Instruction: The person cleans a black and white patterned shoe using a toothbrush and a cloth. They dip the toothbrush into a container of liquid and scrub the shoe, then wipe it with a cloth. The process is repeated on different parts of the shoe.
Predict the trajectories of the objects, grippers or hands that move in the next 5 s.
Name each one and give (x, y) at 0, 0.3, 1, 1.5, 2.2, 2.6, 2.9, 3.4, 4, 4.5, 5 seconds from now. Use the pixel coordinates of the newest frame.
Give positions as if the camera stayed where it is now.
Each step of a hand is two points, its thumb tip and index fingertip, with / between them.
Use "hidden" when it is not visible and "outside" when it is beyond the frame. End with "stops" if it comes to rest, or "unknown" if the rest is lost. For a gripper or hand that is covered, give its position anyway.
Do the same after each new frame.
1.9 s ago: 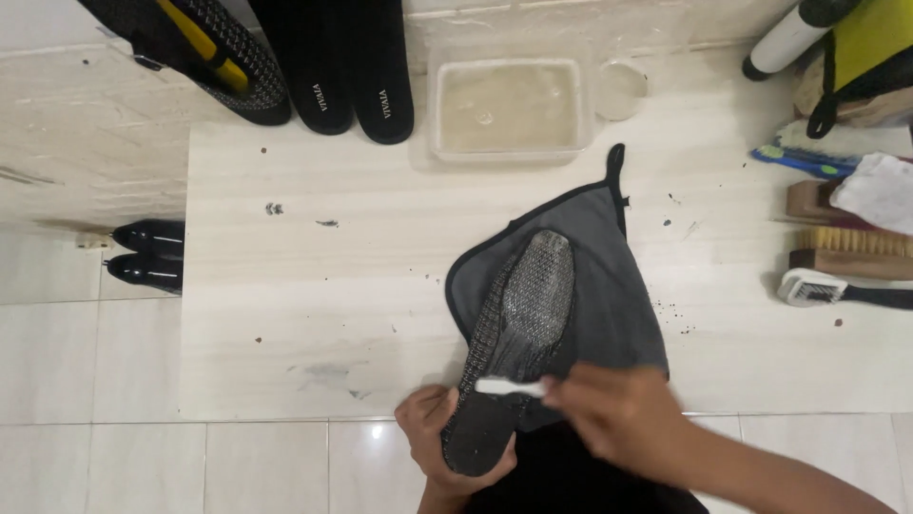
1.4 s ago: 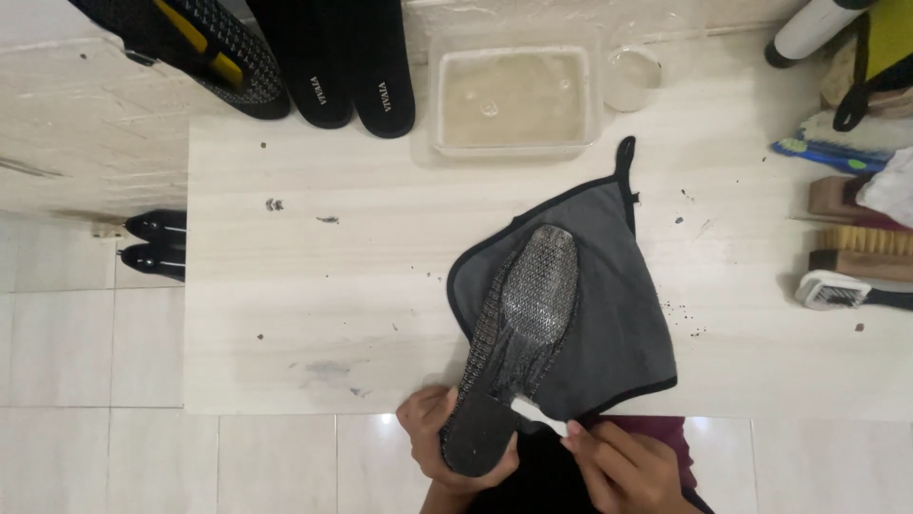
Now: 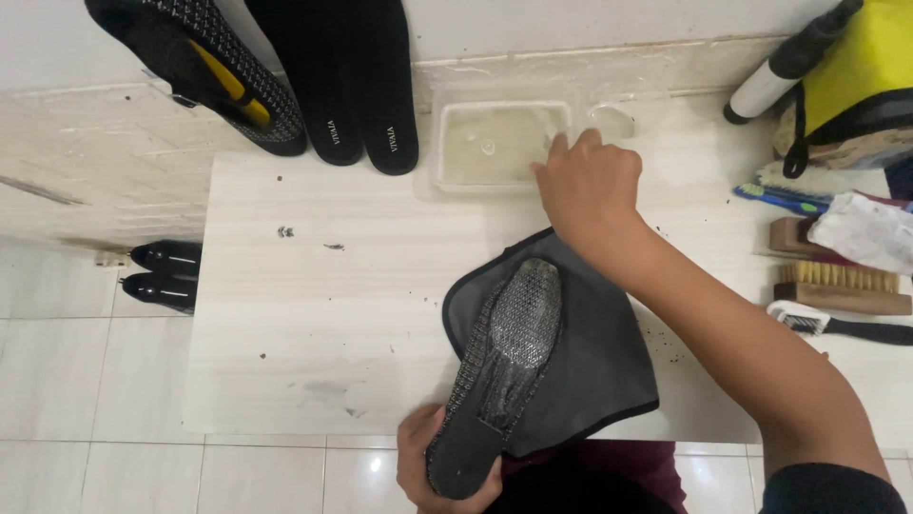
black and white patterned shoe: (498, 377) (473, 384) (490, 400) (503, 419) (507, 392) (489, 410) (489, 398) (496, 401) (490, 409) (500, 399) (506, 391)
gray and yellow cloth: (585, 343) (585, 343) (595, 333) (537, 336) (617, 348) (576, 335) (548, 376) (635, 363) (543, 333) (547, 334) (574, 357)
left hand: (494, 451)/(441, 413) (465, 454)/(415, 418) (450, 467)/(435, 430) (462, 496)/(463, 481) (475, 448)/(449, 425) (474, 464)/(443, 430) (465, 465)/(445, 438) (491, 464)/(450, 422) (491, 465)/(451, 422) (496, 468)/(460, 429) (496, 469)/(460, 431)
right hand: (550, 176)/(569, 156) (569, 226)/(597, 236) (567, 341)/(555, 317) (541, 350)/(524, 357) (653, 340)/(621, 317) (562, 374)/(536, 354) (559, 432)/(529, 425) (724, 347)/(706, 342) (530, 376)/(518, 332) (552, 322)/(561, 270) (563, 293)/(567, 286)

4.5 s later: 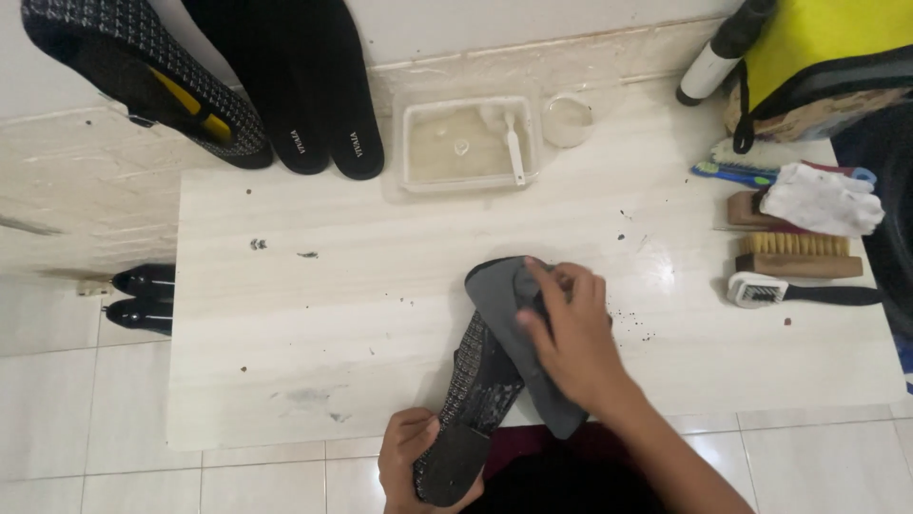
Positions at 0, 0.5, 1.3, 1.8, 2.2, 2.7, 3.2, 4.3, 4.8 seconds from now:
black and white patterned shoe: (478, 393) (484, 384) (480, 389) (476, 382) (494, 371) (495, 360) (408, 372) (515, 303) (521, 326)
white toothbrush: (514, 148) (514, 148) (514, 148) (514, 148) (514, 148) (514, 148) (514, 148) (542, 136) (602, 75)
gray and yellow cloth: (519, 326) (548, 347) (532, 365) (539, 344) (525, 375) (509, 395) (545, 340) (445, 372) (445, 372)
left hand: (478, 460)/(438, 424) (479, 462)/(440, 427) (481, 460)/(438, 427) (478, 451)/(432, 419) (497, 457)/(455, 424) (498, 450)/(446, 417) (373, 441)/(311, 395) (411, 206)/(492, 206) (470, 217)/(543, 256)
right hand: (524, 313)/(530, 262) (534, 284)/(538, 277) (491, 305)/(506, 312) (536, 289)/(537, 296) (523, 381)/(518, 373) (514, 419)/(501, 417) (577, 328)/(560, 297) (559, 127)/(539, 136) (651, 67)/(636, 65)

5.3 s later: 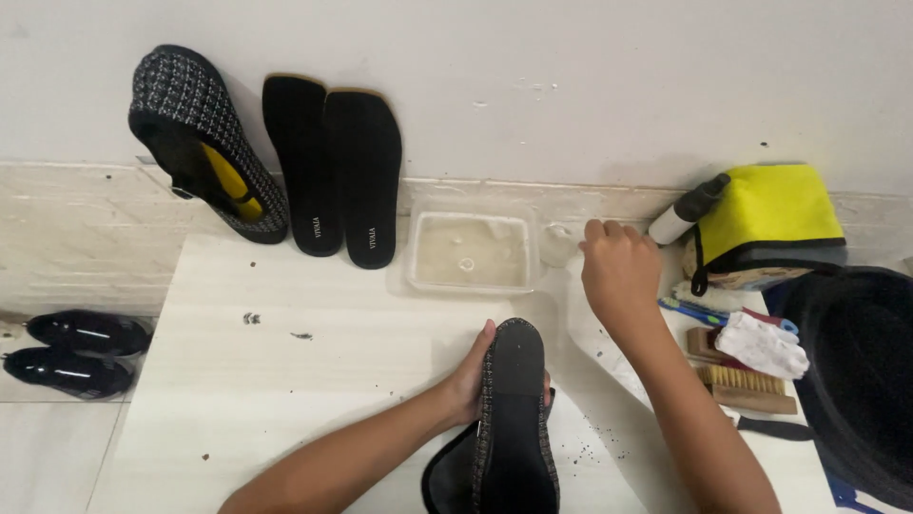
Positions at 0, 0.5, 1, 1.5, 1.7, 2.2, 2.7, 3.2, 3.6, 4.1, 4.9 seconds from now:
white toothbrush: (571, 237) (585, 286) (557, 328) (546, 329) (525, 380) (527, 365) (564, 235) (572, 331) (565, 347) (552, 342) (527, 326)
left hand: (494, 318)/(541, 381) (507, 327)/(542, 385) (508, 339)/(527, 351) stops
right hand: (608, 259)/(602, 255) (613, 265)/(616, 276) (567, 291)/(577, 315) (555, 293)/(571, 315) (541, 308)/(563, 322) (570, 296)/(572, 301) (576, 215)/(594, 234) (586, 280)/(605, 304) (583, 324)/(596, 334) (563, 299)/(583, 324) (532, 283)/(547, 304)

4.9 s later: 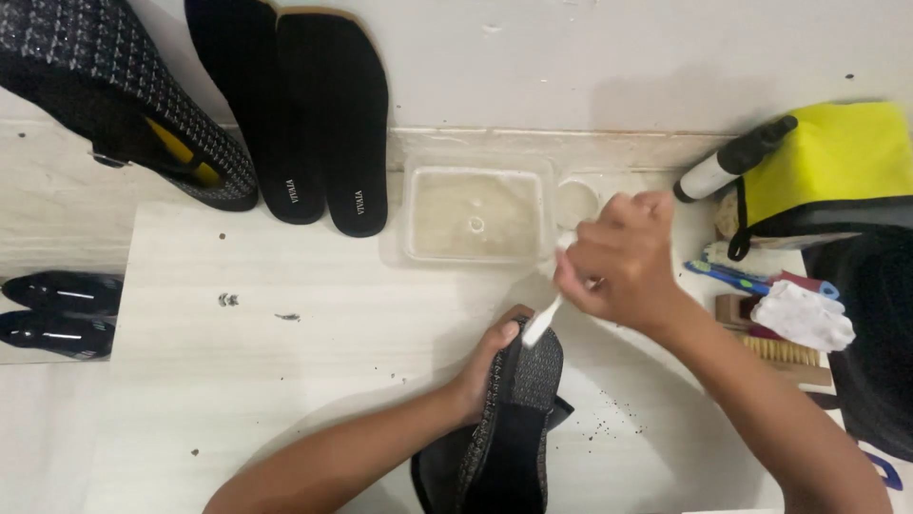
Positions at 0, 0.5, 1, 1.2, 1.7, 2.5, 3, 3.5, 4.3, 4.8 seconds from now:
white toothbrush: (549, 314) (531, 344) (536, 346) (521, 376) (530, 364) (551, 392) (554, 408) (547, 405) (520, 401) (540, 397)
right hand: (557, 266)/(574, 289) (535, 278)/(558, 305) (555, 274)/(572, 306) (545, 289)/(562, 310) (552, 278)/(567, 305) (578, 309)/(604, 331) (581, 325)/(608, 344) (571, 312)/(589, 336) (535, 310)/(560, 333) (563, 314)/(584, 337)

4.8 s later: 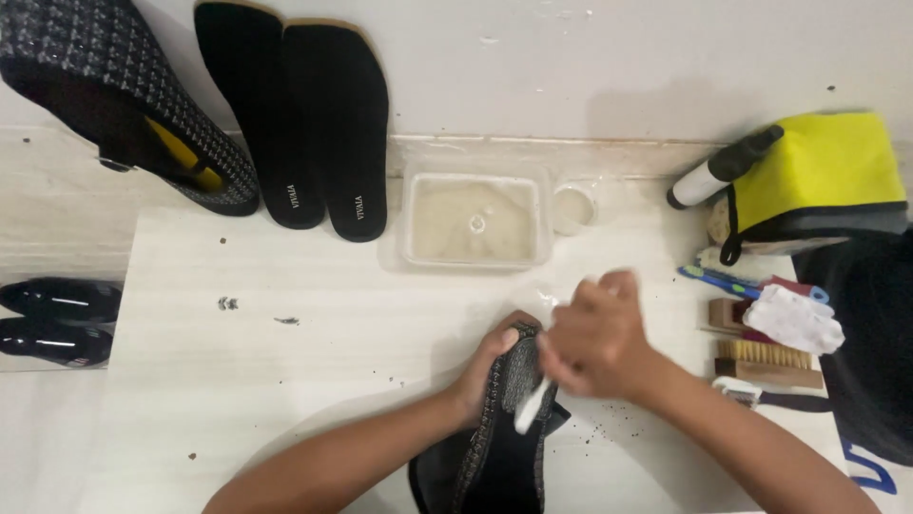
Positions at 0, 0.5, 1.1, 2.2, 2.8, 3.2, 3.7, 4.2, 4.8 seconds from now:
black and white patterned shoe: (506, 431) (510, 433) (522, 414) (357, 347) (564, 348) (557, 362) (561, 365) (548, 355) (544, 365)
white toothbrush: (536, 400) (552, 402) (650, 330) (538, 412) (659, 282) (623, 308) (637, 299) (631, 295) (613, 298)
gray and yellow cloth: (437, 473) (437, 473) (437, 473) (481, 459) (528, 402) stops
left hand: (520, 333)/(537, 340) (518, 334)/(538, 342) (481, 299)/(519, 281) (100, 319)/(219, 189) (551, 305)/(533, 230) (563, 303)/(538, 254) (562, 318)/(539, 269) (547, 307)/(527, 265) (549, 332)/(525, 275)
right hand: (558, 317)/(580, 340) (577, 321)/(603, 349) (691, 260)/(700, 325) (564, 404)/(544, 397) (706, 296)/(661, 267) (604, 326)/(644, 282) (629, 326)/(664, 295) (620, 321)/(654, 287) (608, 302)/(641, 277)

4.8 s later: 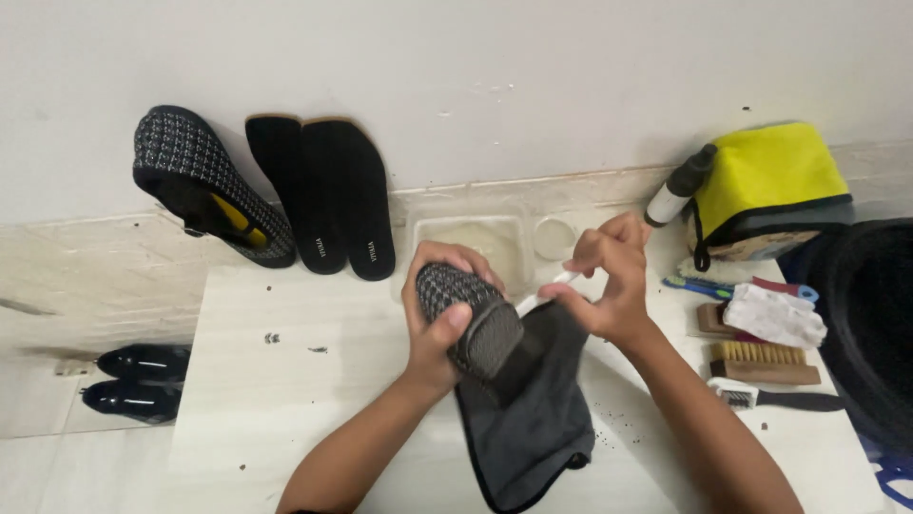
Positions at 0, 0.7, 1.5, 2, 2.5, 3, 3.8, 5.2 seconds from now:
black and white patterned shoe: (475, 326) (425, 328) (341, 381) (325, 380) (350, 369) (378, 312) (470, 352) (472, 374)
white toothbrush: (553, 287) (515, 244) (501, 289) (500, 278) (498, 276) (502, 257) hidden hidden
gray and yellow cloth: (529, 407) (529, 407) (529, 407) (529, 407) (529, 407) (529, 407) (549, 440) (526, 380)
left hand: (467, 295)/(462, 265) (401, 287)/(403, 257) (284, 333)/(306, 280) (268, 336)/(290, 282) (312, 324)/(329, 275) (347, 261)/(359, 232) (475, 289)/(477, 272) (484, 331)/(481, 301)
right hand: (545, 288)/(578, 270) (533, 261)/(527, 259) (522, 296)/(513, 290) (527, 300)/(503, 289) (527, 295)/(502, 290) (526, 303)/(501, 277) (584, 414)/(613, 418) (503, 331)/(538, 341)

